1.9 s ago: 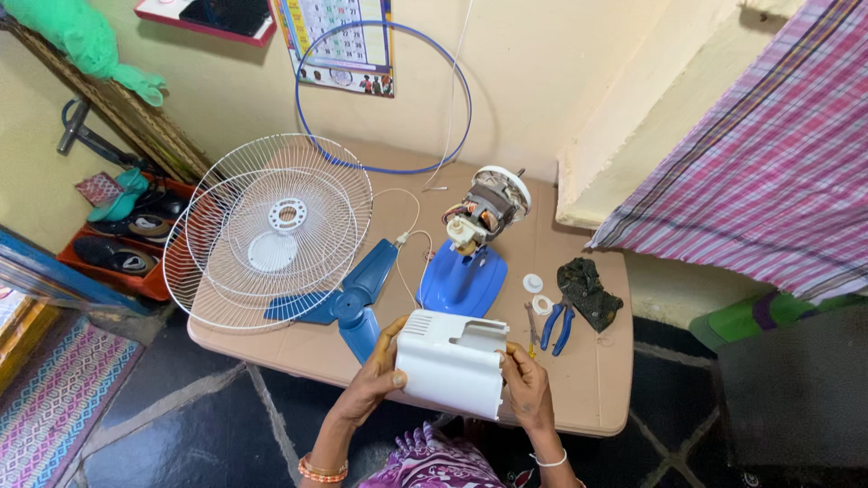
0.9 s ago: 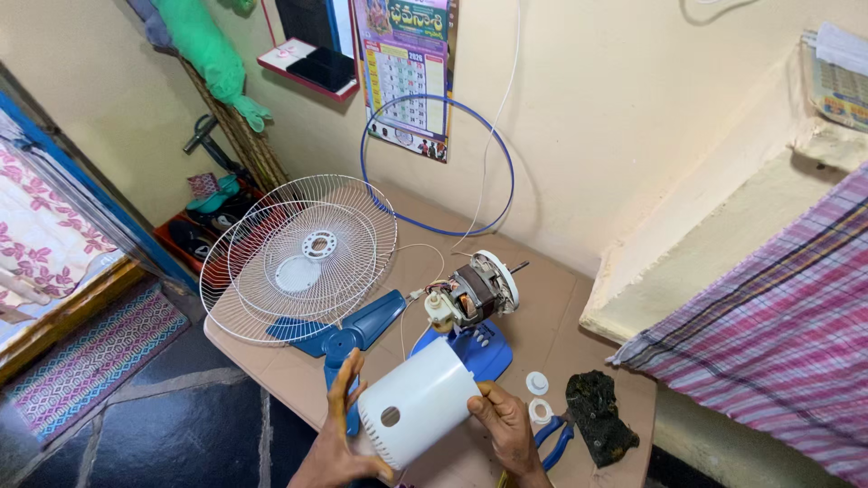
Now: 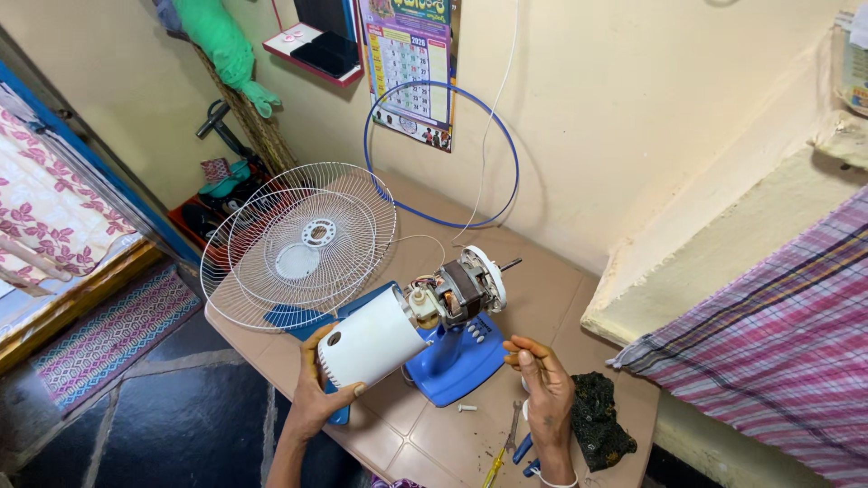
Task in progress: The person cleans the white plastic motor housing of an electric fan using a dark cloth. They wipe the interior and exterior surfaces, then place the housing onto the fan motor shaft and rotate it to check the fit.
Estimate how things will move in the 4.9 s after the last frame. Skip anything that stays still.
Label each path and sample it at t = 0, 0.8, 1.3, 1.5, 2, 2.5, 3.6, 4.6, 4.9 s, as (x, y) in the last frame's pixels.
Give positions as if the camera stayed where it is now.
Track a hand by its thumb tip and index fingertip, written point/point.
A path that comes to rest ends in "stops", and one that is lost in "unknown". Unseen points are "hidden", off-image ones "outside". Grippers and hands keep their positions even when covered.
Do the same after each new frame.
white plastic motor housing: (370, 340) (379, 328) (408, 316) (421, 315) (441, 302) stops
left hand: (364, 388)/(333, 326) (372, 372)/(344, 311) (396, 362)/(364, 297) (411, 356)/(376, 292) (435, 344)/(393, 282) (434, 345)/(395, 285) (450, 364)/(401, 330) (471, 336)/(461, 331) (463, 354)/(431, 325)
right hand: (523, 353)/(517, 336) (524, 334)/(523, 313) (507, 303)/(499, 269) (505, 300)/(497, 270) (505, 300)/(492, 273) (490, 306)/(492, 274) (489, 321)/(503, 276) (493, 345)/(504, 300) (499, 342)/(511, 302)

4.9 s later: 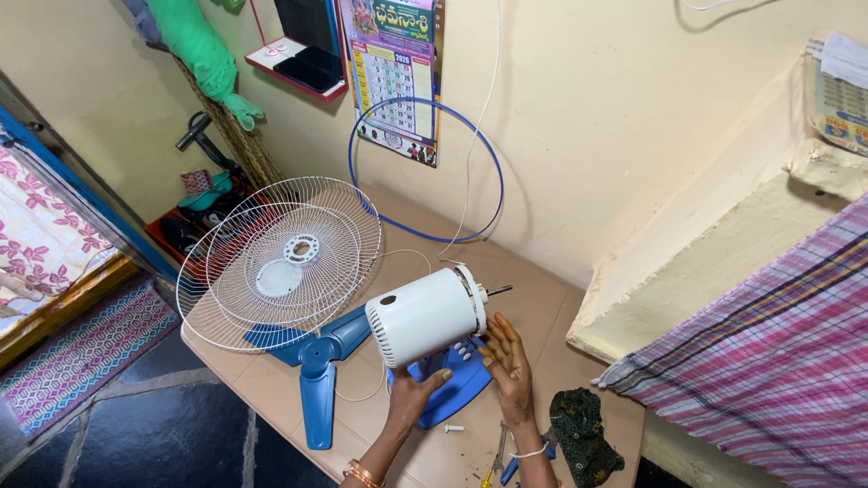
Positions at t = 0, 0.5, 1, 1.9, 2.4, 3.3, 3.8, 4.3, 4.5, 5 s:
white plastic motor housing: (422, 316) (430, 307) (400, 295) (410, 287) (421, 292) (460, 298) (459, 297) (460, 296) (459, 299) (448, 314)
fan body with blue base and motor: (438, 370) (450, 362) (422, 359) (414, 367) (412, 369) (419, 375) (427, 380) (425, 387) (424, 392) (417, 398)
left hand: (449, 373)/(417, 343) (412, 353)/(379, 316) (356, 314)/(384, 303) (361, 293)/(394, 286) (372, 287)/(402, 288) (424, 281)/(455, 292) (419, 280)/(450, 289) (418, 286)/(444, 277) (410, 307)/(426, 284) (435, 361)/(414, 301)
right hand: (485, 361)/(497, 320) (432, 373)/(436, 346) (390, 352)/(425, 330) (394, 353)/(412, 345) (397, 367)/(410, 353) (418, 374)/(421, 357) (474, 442)/(473, 431) (521, 312)/(515, 288) (502, 289)/(481, 273) (482, 290)/(478, 278)

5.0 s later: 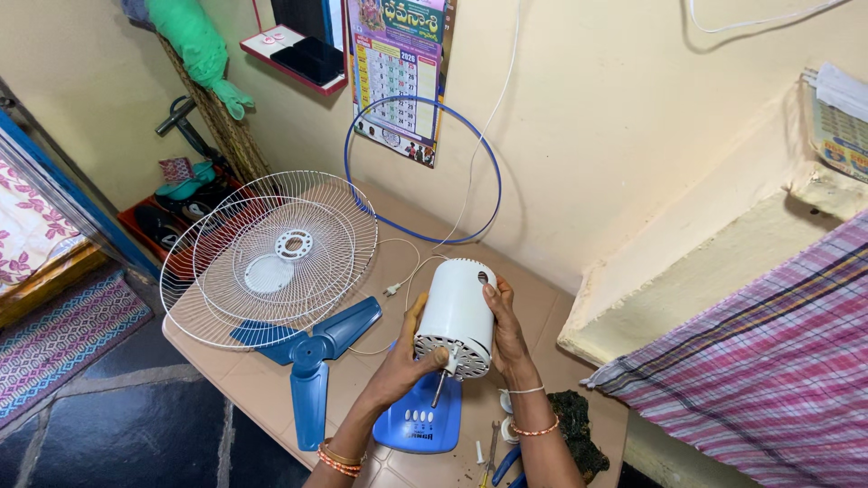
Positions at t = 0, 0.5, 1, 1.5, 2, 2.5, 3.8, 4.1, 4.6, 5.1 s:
left hand: (448, 353)/(424, 296) (446, 345)/(421, 297) (443, 342)/(427, 301) (430, 340)/(418, 306) (429, 341)/(419, 307) (417, 329)/(423, 306) (438, 367)/(440, 334) (438, 367)/(440, 338) (436, 365)/(439, 337) (442, 362)/(440, 334)
right hand: (491, 288)/(485, 277) (488, 291)/(486, 278) (493, 302)/(491, 277) (487, 376)/(508, 282) (472, 385)/(509, 286) (473, 380)/(508, 287) (507, 302)/(502, 289) (499, 298)/(496, 286) (497, 298)/(490, 287) (495, 316)/(501, 273)

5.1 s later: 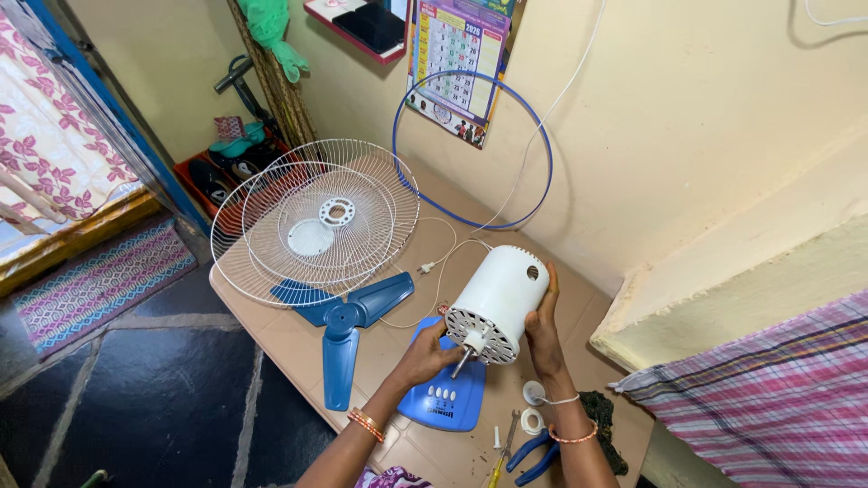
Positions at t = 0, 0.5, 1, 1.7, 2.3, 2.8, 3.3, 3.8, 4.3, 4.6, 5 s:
fan body with blue base and motor: (448, 370) (444, 379) (443, 374) (445, 379) (451, 373) (458, 360) (471, 364) (483, 372) (487, 369) (483, 371) (490, 379)
left hand: (470, 353)/(470, 323) (448, 341)/(450, 301) (470, 339)/(473, 285) (471, 344)/(475, 286) (459, 344)/(512, 258) (464, 340)/(512, 253) (462, 337)/(511, 250) (489, 356)/(524, 261) (489, 347)/(527, 258) (498, 355)/(529, 273) (502, 355)/(530, 279)
right hand: (534, 314)/(541, 269) (522, 341)/(544, 269) (528, 306)/(537, 262) (520, 306)/(538, 263) (510, 371)/(529, 264) (506, 364)/(525, 267) (507, 387)/(540, 274) (492, 370)/(540, 279) (485, 367)/(531, 287) (491, 367)/(524, 281) (492, 368)/(531, 290)

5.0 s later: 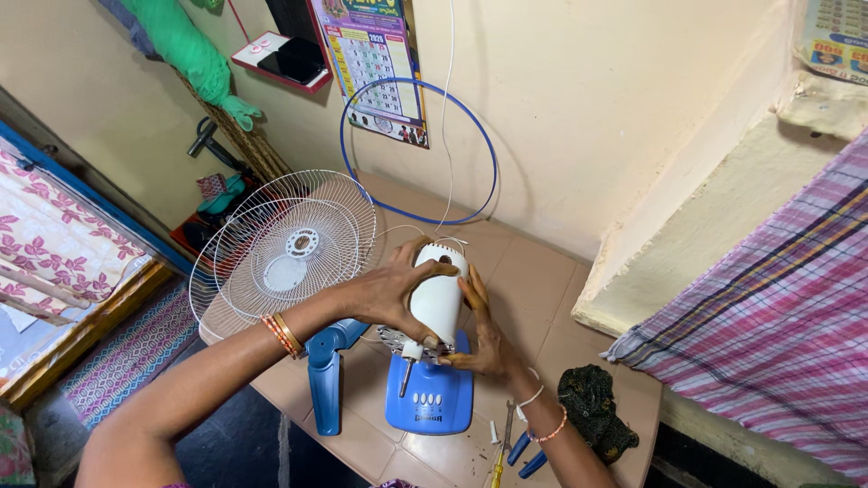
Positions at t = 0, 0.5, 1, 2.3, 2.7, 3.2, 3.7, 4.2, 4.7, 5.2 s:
fan body with blue base and motor: (430, 377) (426, 382) (424, 387) (426, 392) (424, 387) (424, 378) (424, 374) (412, 381) (412, 381) (422, 373)
left hand: (429, 352)/(452, 269) (435, 269)/(418, 250) (435, 269)/(423, 247) (422, 346)/(431, 244) (416, 348)/(446, 246) (410, 352)/(448, 250) (420, 351)/(450, 249) (388, 359)/(426, 257) (401, 357)/(440, 261) (447, 291)/(422, 246)
right hand: (438, 365)/(463, 279) (442, 353)/(453, 331) (444, 354)/(455, 331) (442, 360)/(447, 320) (433, 364)/(454, 310) (433, 372)/(471, 267) (443, 365)/(468, 273) (446, 363)/(463, 287) (451, 376)/(468, 266) (444, 366)/(459, 273)

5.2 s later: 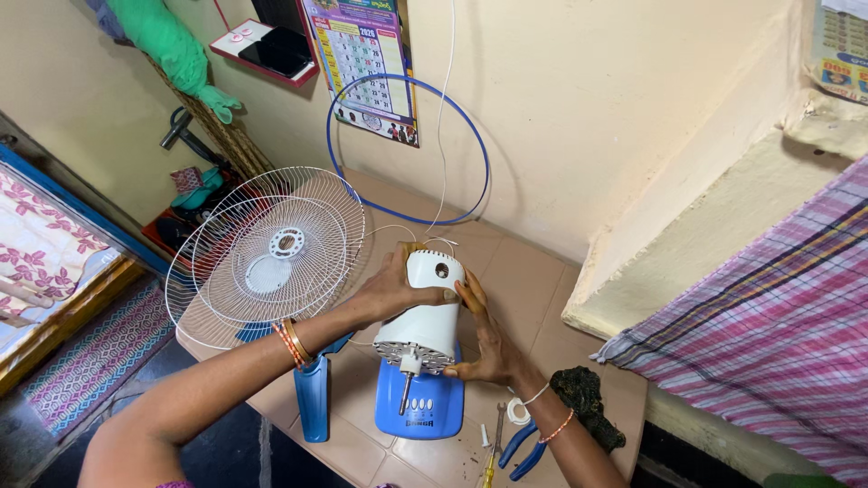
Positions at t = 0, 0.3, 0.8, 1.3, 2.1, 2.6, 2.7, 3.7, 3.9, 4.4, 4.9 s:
white plastic motor housing: (425, 305) (422, 301) (422, 305) (425, 305) (436, 302) stops
fan body with blue base and motor: (420, 382) (424, 382) (428, 392) (425, 394) (421, 393) (410, 396) (410, 397) (408, 395) (405, 398) (400, 395) (401, 384)
left hand: (447, 299)/(419, 251) (442, 294)/(421, 252) (442, 299)/(435, 252) (446, 296)/(439, 255) (380, 350)/(388, 317) (470, 376)/(373, 323) (467, 373)/(376, 317) (463, 375)/(380, 315) (465, 381)/(381, 316) (462, 383)/(379, 315) (439, 381)/(368, 325)
right hand: (443, 375)/(458, 280) (441, 369)/(453, 333) (445, 376)/(453, 356) (440, 373)/(454, 355) (505, 299)/(490, 297) (482, 242)/(435, 250) (486, 243)/(441, 256) (475, 272)/(451, 255) (475, 267)/(458, 259) (477, 272)/(459, 266) (484, 262)/(469, 268)

